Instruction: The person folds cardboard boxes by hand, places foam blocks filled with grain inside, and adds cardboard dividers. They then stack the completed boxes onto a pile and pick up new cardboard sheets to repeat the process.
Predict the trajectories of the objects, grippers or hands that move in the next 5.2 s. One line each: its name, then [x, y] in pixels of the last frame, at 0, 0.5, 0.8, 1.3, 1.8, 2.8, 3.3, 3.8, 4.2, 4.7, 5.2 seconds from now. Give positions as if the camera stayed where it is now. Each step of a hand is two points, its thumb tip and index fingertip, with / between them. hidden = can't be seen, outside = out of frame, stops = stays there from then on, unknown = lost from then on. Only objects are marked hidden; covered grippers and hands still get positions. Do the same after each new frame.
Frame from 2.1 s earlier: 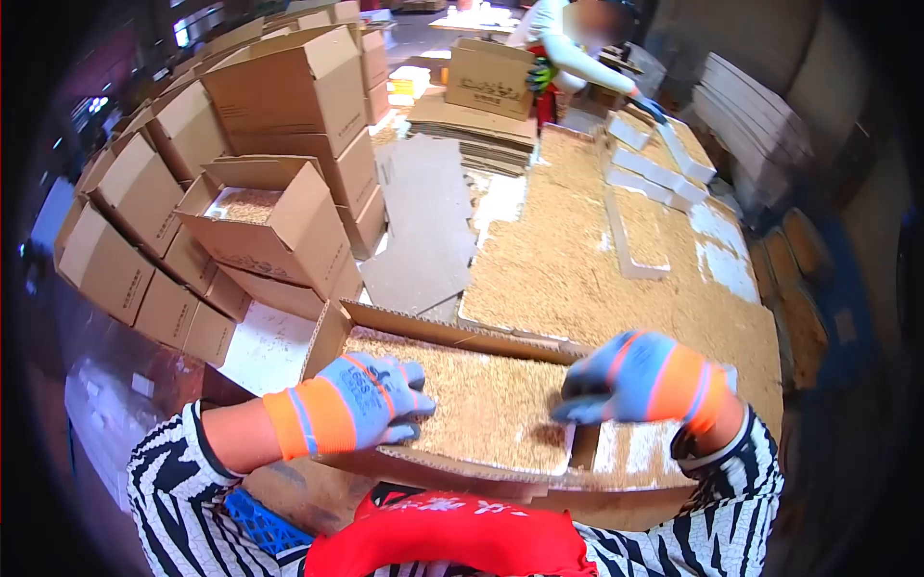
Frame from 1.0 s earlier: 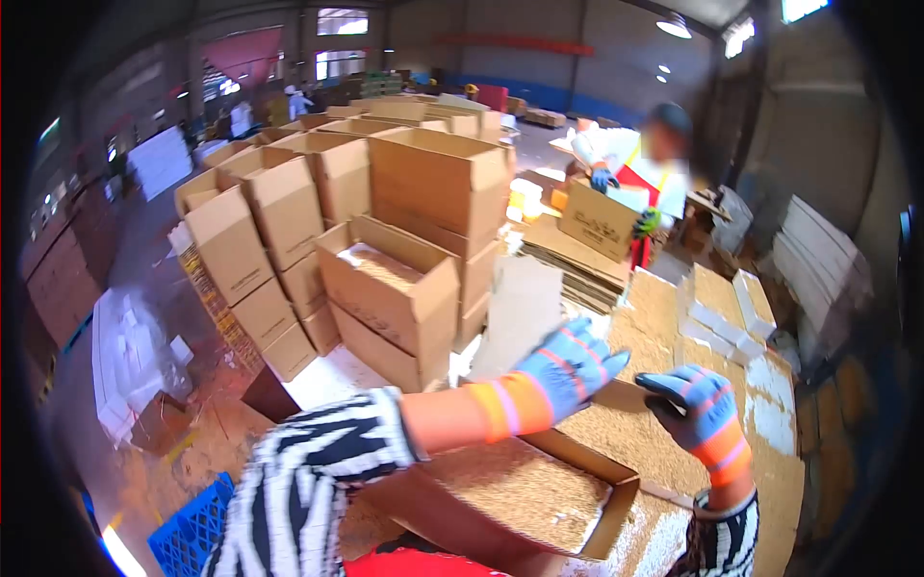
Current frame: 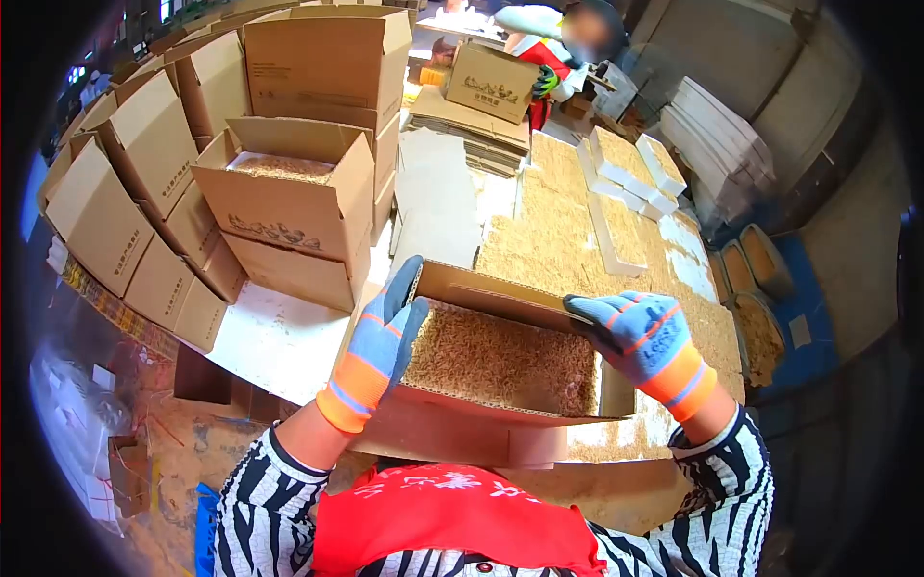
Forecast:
printed cardboard box: [491, 361] [502, 368] [497, 373] [495, 373] [515, 322] [329, 101] [315, 99] [278, 108] [273, 108] [263, 111] [263, 111]
cardboard divider sheet: [498, 293] [500, 353] [524, 360] [516, 366] hidden hidden hidden hidden hidden [265, 79] [265, 79]
printed cardboard box: hidden hidden hidden hidden hidden [391, 369] [391, 369] [391, 369] [391, 369] [424, 371] [518, 316]
left hand: [428, 304]/[419, 262] [420, 299]/[418, 261] [439, 354]/[426, 298] [439, 346]/[424, 312] [421, 344]/[417, 305] [251, 178]/[251, 176] [211, 168]/[208, 145] [213, 178]/[201, 157] [218, 177]/[198, 169] [375, 348]/[330, 330] [410, 285]/[362, 274]
right hand: [592, 333]/[576, 306] [539, 406]/[516, 370] [590, 406]/[549, 396] [567, 388]/[585, 356] [595, 361]/[594, 334] [391, 158]/[395, 129] [368, 148]/[368, 113] [348, 106]/[359, 89] [345, 73]/[337, 94] [545, 368]/[576, 344] [588, 406]/[591, 385]

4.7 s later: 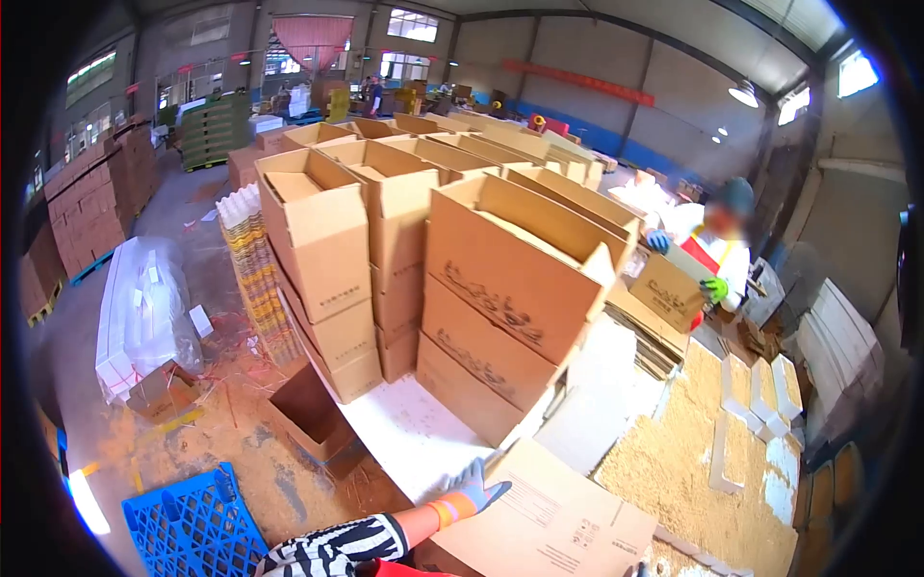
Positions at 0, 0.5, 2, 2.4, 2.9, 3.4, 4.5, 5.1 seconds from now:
printed cardboard box: [549, 519] [649, 502] [662, 537] [600, 541] [591, 560] [640, 517] [546, 523] [562, 521]
grain-filled foam block: [731, 453] [731, 453] [731, 453] [731, 453] [731, 453] [731, 453] [728, 449] [697, 518]
left hand: [508, 486]/[474, 455] [588, 458]/[550, 435] [606, 454]/[589, 431] [580, 478]/[579, 484] [608, 471]/[586, 421] [545, 422]/[563, 414] [521, 453]/[536, 427] [538, 450]/[548, 430]
right hand: [635, 547]/[665, 536] outside/[659, 571] [700, 562]/[728, 539] [669, 551]/[673, 537] [672, 570]/[666, 548] [701, 532]/[701, 514] [713, 473]/[715, 492] [699, 555]/[706, 559]

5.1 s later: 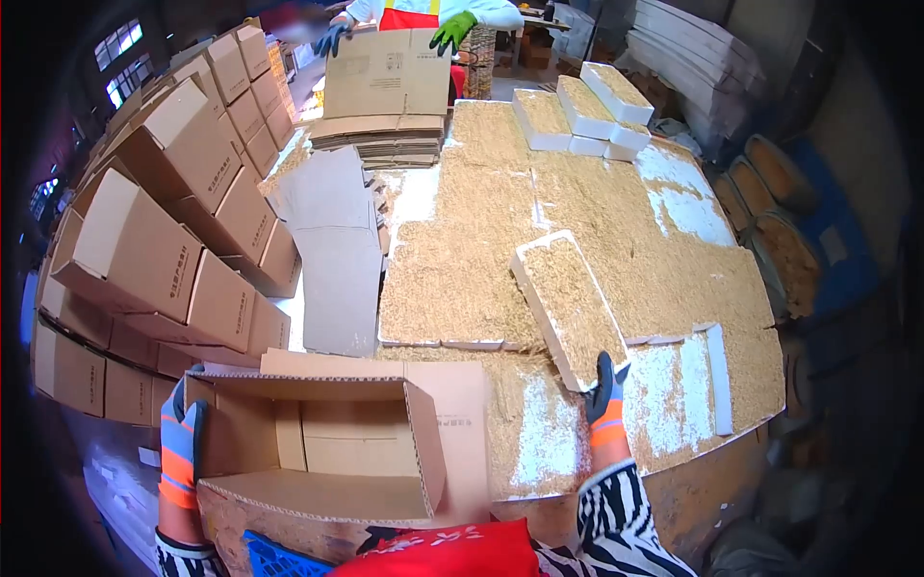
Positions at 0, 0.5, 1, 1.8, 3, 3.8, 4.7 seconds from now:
printed cardboard box: [315, 444] [313, 440] [282, 524] [324, 442] [329, 454] [271, 509] [299, 447]
grain-filled foam block: [569, 307] [559, 287] [299, 442] [326, 442] [326, 442] hidden hidden
grain-filled foam block: [550, 308] [550, 308] [550, 308] [550, 308] [615, 341] [268, 459] [335, 444]
left hand: [201, 405]/[202, 375] [203, 383]/[209, 363] [167, 397]/[190, 395] [194, 386]/[217, 376] [207, 389]/[215, 386] [185, 388]/[174, 356] [237, 458]/[222, 433]
right hand: [601, 358]/[625, 349] [693, 405]/[655, 365] [352, 520]/[400, 455] [576, 364]/[590, 351] [699, 406]/[676, 371] [386, 494]/[443, 475] [341, 298]/[381, 265]

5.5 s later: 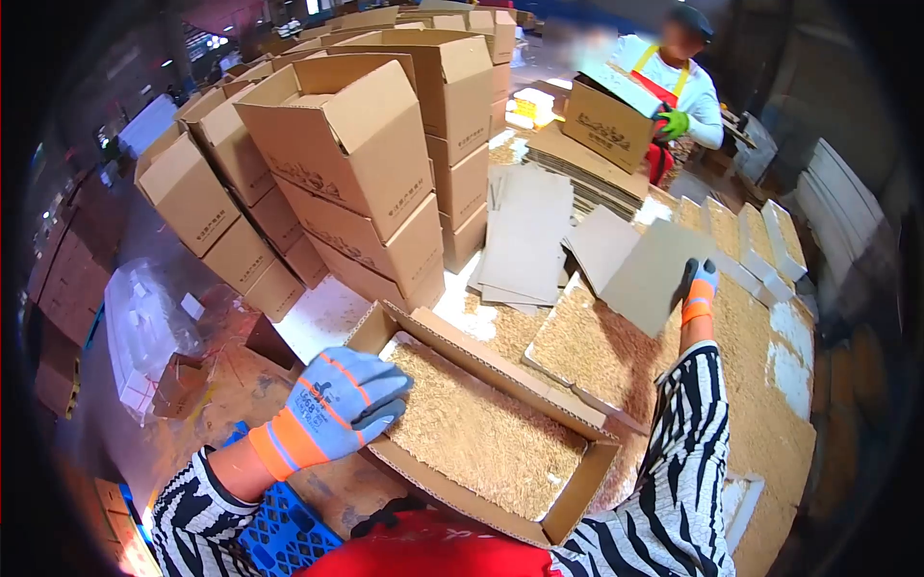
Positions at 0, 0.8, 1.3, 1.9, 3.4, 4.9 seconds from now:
printed cardboard box: [476, 433] [456, 422] [441, 438] [446, 430] [527, 391] [344, 312]
cardboard divider sheet: [657, 277] [386, 366] [366, 372] [396, 359] hidden [342, 314]
left hand: [389, 403]/[402, 372] [383, 330]/[403, 310] [370, 346]/[391, 319] [375, 347]/[393, 319] [382, 382]/[397, 353] [284, 313]/[297, 306]
right hand: [687, 255]/[691, 249] [419, 437]/[378, 387] [434, 404]/[408, 360] [446, 391]/[431, 361] [613, 451]/[627, 412] [350, 326]/[406, 314]

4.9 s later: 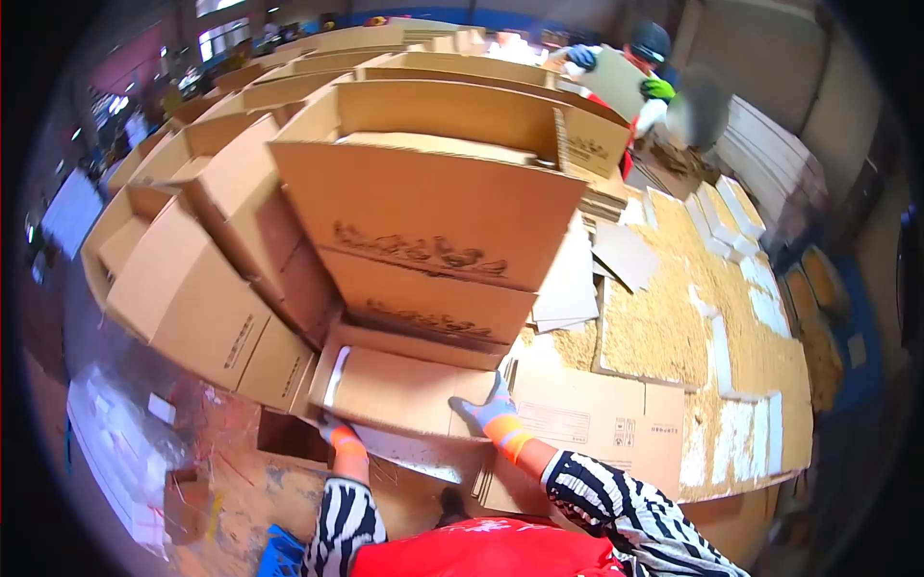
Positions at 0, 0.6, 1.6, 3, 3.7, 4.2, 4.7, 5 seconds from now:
printed cardboard box: [430, 195] [411, 189] [420, 176] [414, 169] stops
cardboard divider sheet: [433, 149] [405, 150] hidden hidden hidden hidden hidden hidden
printed cardboard box: [404, 387] [426, 383] stops
cardboard divider sheet: [404, 389] [422, 384] stops
printed cardboard box: [592, 433] [592, 433] [592, 433] [585, 439] [623, 459] [680, 425] [713, 454] [733, 461]
printed cardboard box: [426, 306] [416, 303] [428, 292] [416, 265] stops
printed cardboard box: hidden [418, 343] [427, 335] [471, 325] stops
left hand: [320, 407]/[328, 394] [353, 314]/[306, 277] [376, 282]/[346, 250] [423, 438]/[425, 431] [555, 459]/[530, 450] [682, 426]/[638, 402] [696, 471]/[679, 456] [722, 464]/[729, 434]
right hand: [452, 402]/[496, 369] [491, 363]/[517, 313] [485, 346]/[518, 294] [618, 435]/[639, 402] [704, 452]/[712, 433] [736, 480]/[734, 463] [784, 449]/[774, 420] [801, 436]/[797, 425]

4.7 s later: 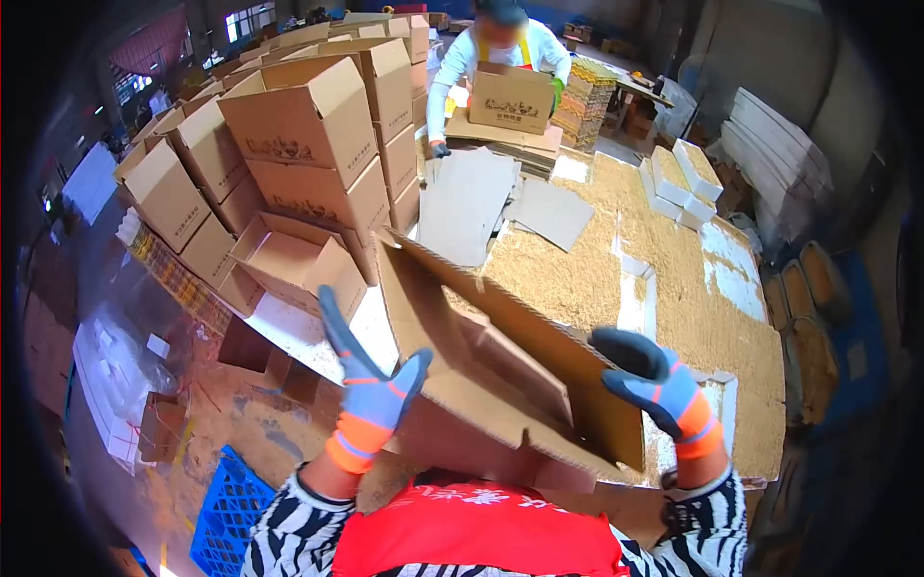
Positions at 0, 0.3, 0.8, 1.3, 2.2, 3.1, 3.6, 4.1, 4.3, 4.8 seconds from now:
printed cardboard box: [505, 368] [536, 388] [511, 387] [508, 372] [552, 349] [391, 384] [448, 377] [489, 380] [499, 430] [506, 393]
grain-filled foam block: [759, 426] hidden hidden hidden hidden [744, 432] [726, 422] [613, 344] [549, 356] [533, 371]
left hand: [420, 347]/[345, 282] [439, 340]/[445, 301] [467, 343]/[451, 320] [465, 319]/[430, 262] [387, 296]/[414, 270] [334, 289]/[339, 260] [401, 296]/[409, 269] [438, 288]/[442, 272] [435, 297]/[454, 283] [430, 291]/[445, 282]
right hand: [603, 385]/[597, 341] [652, 379]/[629, 351] [605, 425]/[598, 397] [633, 363]/[642, 325] [675, 374]/[657, 342] [742, 465]/[728, 478] [740, 462]/[746, 457] [715, 419]/[714, 395] [656, 391]/[674, 351] [607, 408]/[640, 390]

